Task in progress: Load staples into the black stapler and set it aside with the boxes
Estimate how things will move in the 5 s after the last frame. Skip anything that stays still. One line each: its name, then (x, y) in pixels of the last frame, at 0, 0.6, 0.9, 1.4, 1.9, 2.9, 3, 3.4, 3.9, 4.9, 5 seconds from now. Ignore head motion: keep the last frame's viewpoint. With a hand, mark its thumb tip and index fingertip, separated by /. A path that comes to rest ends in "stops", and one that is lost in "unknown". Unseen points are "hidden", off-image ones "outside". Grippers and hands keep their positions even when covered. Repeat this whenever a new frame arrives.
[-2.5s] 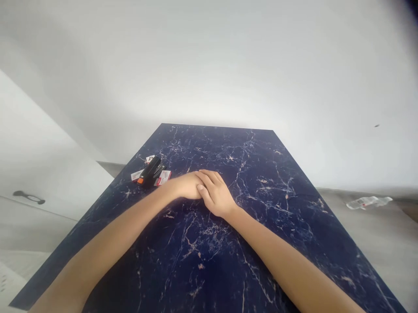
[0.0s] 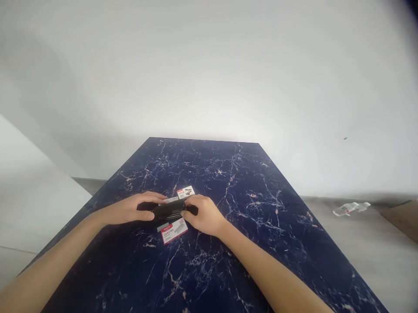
strip of metal staples: (163, 227) (163, 227) (163, 227) (163, 227) (163, 227) (165, 228) (165, 219) (170, 210) (187, 194) (197, 207) (198, 207)
left hand: (158, 215)/(168, 203) (153, 218)/(165, 213) (153, 217)/(166, 214) (155, 219)/(166, 202) (163, 219)/(171, 202) (160, 207)/(165, 199) (161, 212)/(165, 207) (164, 218)/(170, 215) (161, 216)/(163, 206) (161, 203)/(167, 196) (161, 202)/(167, 196)
right hand: (185, 212)/(186, 213) (190, 212)/(188, 209) (201, 209)/(196, 208) (204, 210)/(198, 211) (206, 199)/(198, 192) (169, 230)/(167, 233) (171, 222)/(167, 225) (170, 216)/(170, 216) (188, 201)/(187, 202) (204, 208)/(203, 209) (204, 208)/(203, 209)

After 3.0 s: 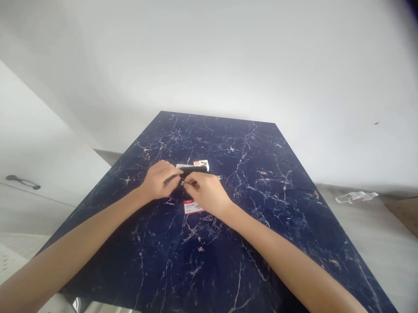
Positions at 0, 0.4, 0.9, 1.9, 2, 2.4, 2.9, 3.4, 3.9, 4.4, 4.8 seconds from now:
strip of metal staples: (183, 183) (187, 175) (204, 162) (210, 177) (210, 177) (212, 173) (214, 172) (216, 162) (194, 175) (192, 177) (197, 173)
left hand: (179, 176)/(182, 173) (181, 182)/(187, 180) (179, 180)/(181, 171) (178, 169)/(184, 164) (178, 169)/(184, 164) (178, 169)/(184, 165) (179, 169)/(184, 165) (178, 169)/(185, 166) (188, 179)/(192, 175) stops
right hand: (188, 185)/(185, 187) (188, 179)/(188, 179) (205, 168)/(204, 169) (216, 178)/(215, 178) (216, 178)/(215, 178) (219, 171)/(214, 173) (221, 170)/(218, 167) (220, 165)/(218, 163) (202, 175)/(197, 177) (196, 181)/(192, 180) (206, 175)/(205, 177)

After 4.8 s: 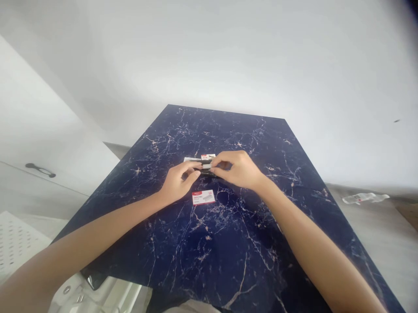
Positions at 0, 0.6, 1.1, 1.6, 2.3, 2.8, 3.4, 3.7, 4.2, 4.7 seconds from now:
black stapler with orange button: (201, 166) (202, 166) (202, 166) (203, 166) (202, 166) (201, 166) (202, 172) (205, 173) (216, 178) (216, 178)
red and white staple box: (191, 159) (191, 159) (191, 159) (191, 159) (191, 159) (191, 159) (191, 159) (191, 159) (191, 159) (206, 175)
strip of metal staples: (206, 166) (218, 171) (220, 170) (220, 170) (218, 170) hidden hidden hidden hidden hidden
left hand: (199, 171)/(201, 167) (197, 173)/(202, 170) (198, 175)/(204, 173) (199, 177)/(206, 175) (199, 175)/(205, 173) (192, 171)/(195, 160) (196, 176)/(199, 164) (201, 178)/(204, 167) (203, 179)/(209, 170) (202, 186)/(207, 174)
right hand: (215, 168)/(214, 170) (226, 171)/(225, 173) (229, 171)/(227, 173) (228, 171)/(227, 173) (228, 170)/(226, 173) (233, 169)/(232, 173) (218, 189)/(220, 190) (218, 192)/(217, 193) (213, 209)/(208, 201) (220, 197)/(218, 178)

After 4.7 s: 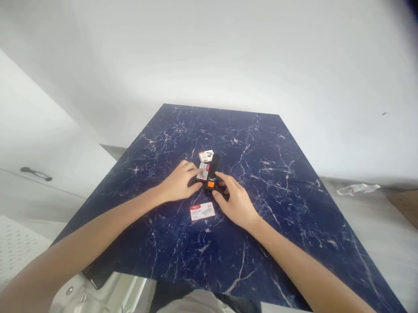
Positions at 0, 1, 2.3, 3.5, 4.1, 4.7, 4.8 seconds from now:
black stapler with orange button: (212, 173) (214, 173) (214, 174) (214, 173) (215, 172) (280, 155) (292, 155)
red and white staple box: (202, 211) (202, 211) (203, 180) (203, 179) (205, 179) (269, 161) (280, 161)
red and white staple box: (203, 171) (202, 181) hidden (202, 189) hidden hidden hidden
small white box with picture: (206, 156) (206, 156) (206, 156) (205, 163) (206, 163) (267, 151) (279, 151)
left hand: (200, 182)/(204, 170) (199, 193)/(205, 178) (204, 191)/(209, 169) (200, 184)/(205, 154) (204, 193)/(206, 151) (269, 176)/(271, 136) (280, 176)/(283, 136)
right hand: (218, 191)/(215, 174) (218, 193)/(217, 171) (218, 193)/(216, 171) (218, 193)/(216, 171) (214, 191)/(219, 168) (279, 169)/(283, 159) (290, 169)/(294, 159)

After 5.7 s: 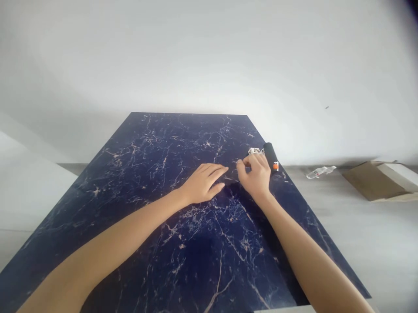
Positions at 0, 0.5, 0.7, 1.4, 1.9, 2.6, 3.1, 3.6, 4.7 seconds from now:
black stapler with orange button: (271, 157) (271, 157) (271, 157) (271, 157) (271, 157) (271, 157) (271, 156) hidden (131, 165)
red and white staple box: (254, 164) (258, 166) (258, 166) (258, 166) (258, 166) (258, 166) (258, 166) hidden (122, 171)
small white box with picture: (255, 151) (255, 151) (255, 151) (255, 151) (255, 151) (255, 151) (255, 151) hidden (125, 154)
left hand: (223, 184)/(229, 169) (191, 204)/(178, 210) (191, 203)/(179, 210) (192, 196)/(196, 195) (194, 197)/(198, 193) (194, 197)/(202, 186) (193, 197)/(201, 190) (190, 196)/(197, 189) (129, 174)/(130, 162)
right hand: (242, 162)/(244, 170) (198, 205)/(210, 211) (199, 203)/(204, 207) (201, 194)/(195, 173) (201, 192)/(197, 188) (203, 189)/(199, 183) (274, 155)/(295, 150) unknown

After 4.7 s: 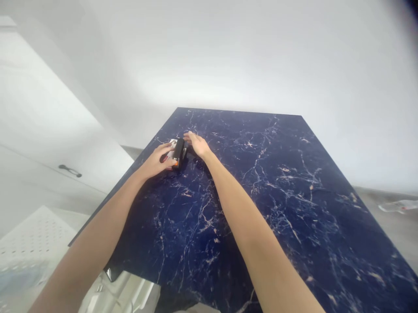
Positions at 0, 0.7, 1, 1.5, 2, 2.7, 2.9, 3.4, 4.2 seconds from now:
red and white staple box: (170, 157) hidden hidden hidden hidden hidden (158, 151) (188, 163) (185, 169)
left hand: (175, 161)/(176, 150) (173, 155)/(173, 149) (167, 154)/(169, 147) (168, 153)/(170, 147) (175, 156)/(173, 151) (164, 149)/(170, 145) (159, 156)/(162, 149) (191, 169)/(189, 165) (168, 149)/(174, 142)
right hand: (188, 132)/(182, 139) (199, 142)/(191, 143) (195, 148)/(190, 150) (202, 131)/(202, 145) (201, 133)/(202, 142) (198, 140)/(195, 139) (196, 156)/(195, 150) (196, 147)/(194, 154) (188, 150)/(190, 150)

